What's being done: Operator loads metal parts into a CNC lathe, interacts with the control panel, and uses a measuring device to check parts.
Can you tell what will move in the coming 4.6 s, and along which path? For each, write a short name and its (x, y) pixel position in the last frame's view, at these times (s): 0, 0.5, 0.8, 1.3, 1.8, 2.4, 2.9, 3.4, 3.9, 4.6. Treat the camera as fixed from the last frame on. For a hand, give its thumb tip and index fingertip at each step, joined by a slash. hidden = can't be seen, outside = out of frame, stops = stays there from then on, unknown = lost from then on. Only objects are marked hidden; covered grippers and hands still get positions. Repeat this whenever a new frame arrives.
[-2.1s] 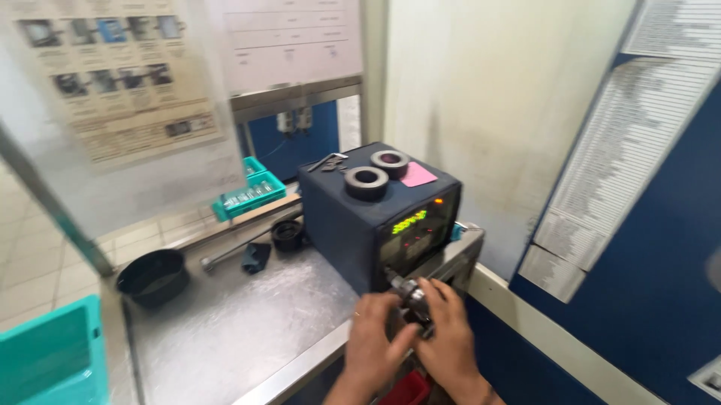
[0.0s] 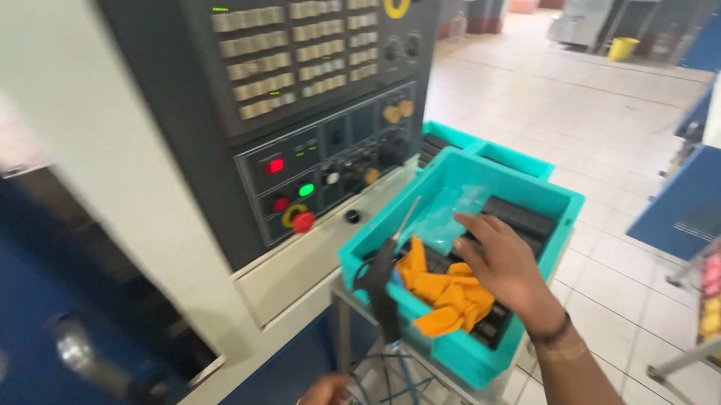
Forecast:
black air blow gun: (381, 281) (339, 242) (277, 273) (109, 355) (90, 386) outside outside outside outside outside
blue sliding lathe door with window: (51, 315) (51, 315) (51, 315) outside outside hidden hidden hidden hidden hidden
black metal ring part: hidden hidden (403, 227) (355, 296) (293, 387) outside outside outside outside outside
left hand: (347, 370)/(347, 377) (357, 322)/(349, 306) unknown
right hand: (449, 249)/(447, 222) (391, 241)/(394, 243) (399, 210)/(389, 213) (422, 184)/(410, 192) (312, 364)/(299, 374) (228, 396)/outside outside outside outside outside

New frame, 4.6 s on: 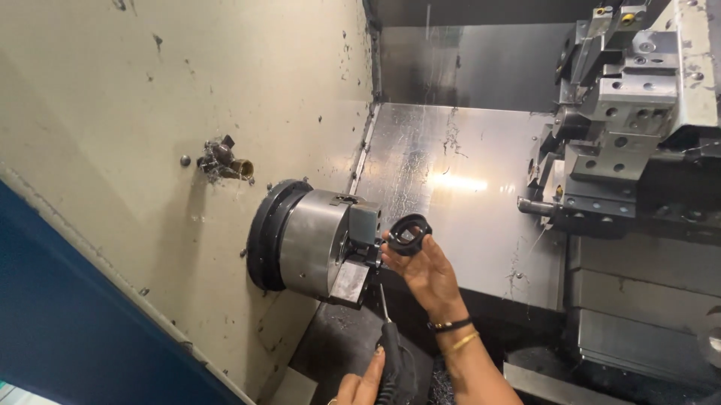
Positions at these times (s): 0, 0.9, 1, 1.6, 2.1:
black air blow gun: (391, 358) (395, 344) (378, 336) (323, 322) (359, 344)
left hand: (366, 379)/(377, 348) (366, 375)/(365, 370) (360, 343)/(365, 358) (331, 347)/(324, 330) (364, 373)/(340, 316)
right hand: (426, 239)/(402, 228) (425, 235)/(395, 214) (424, 237)/(394, 215) (425, 243)/(392, 221) (431, 244)/(403, 218)

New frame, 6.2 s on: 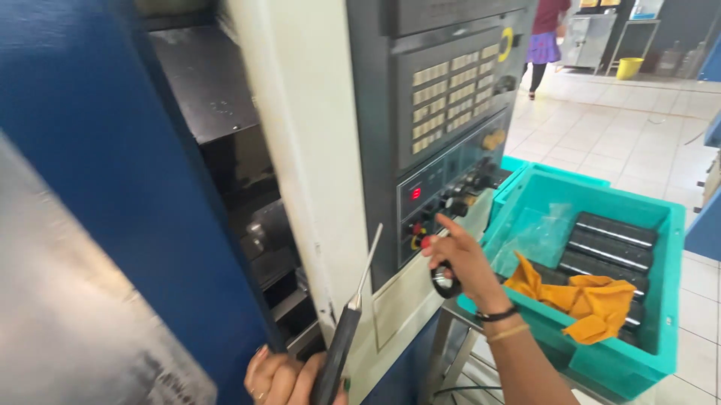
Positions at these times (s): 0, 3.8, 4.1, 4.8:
black air blow gun: (340, 343) hidden (602, 343) hidden
black metal ring part: (446, 279) hidden hidden outside

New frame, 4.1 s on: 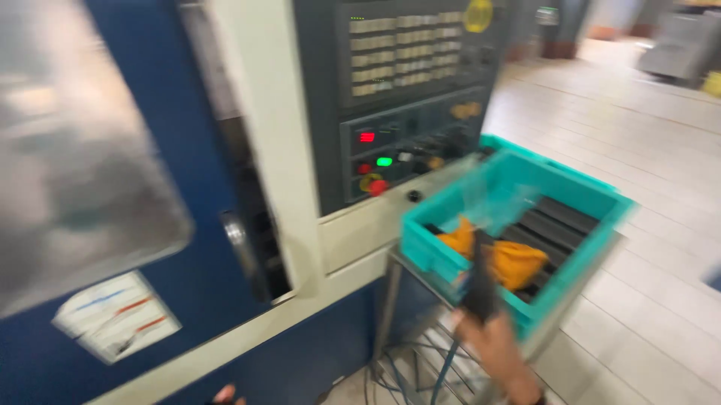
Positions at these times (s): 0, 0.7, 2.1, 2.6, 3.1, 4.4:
right hand: (449, 323)/(465, 288) outside unknown

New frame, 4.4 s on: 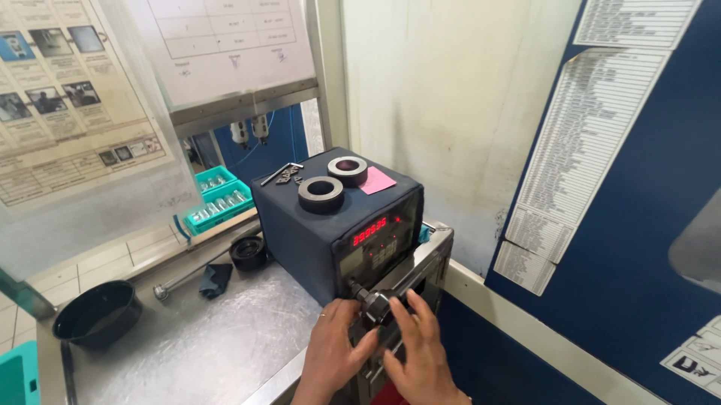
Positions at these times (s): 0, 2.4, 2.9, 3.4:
left hand: (375, 333)/(359, 310) outside unknown

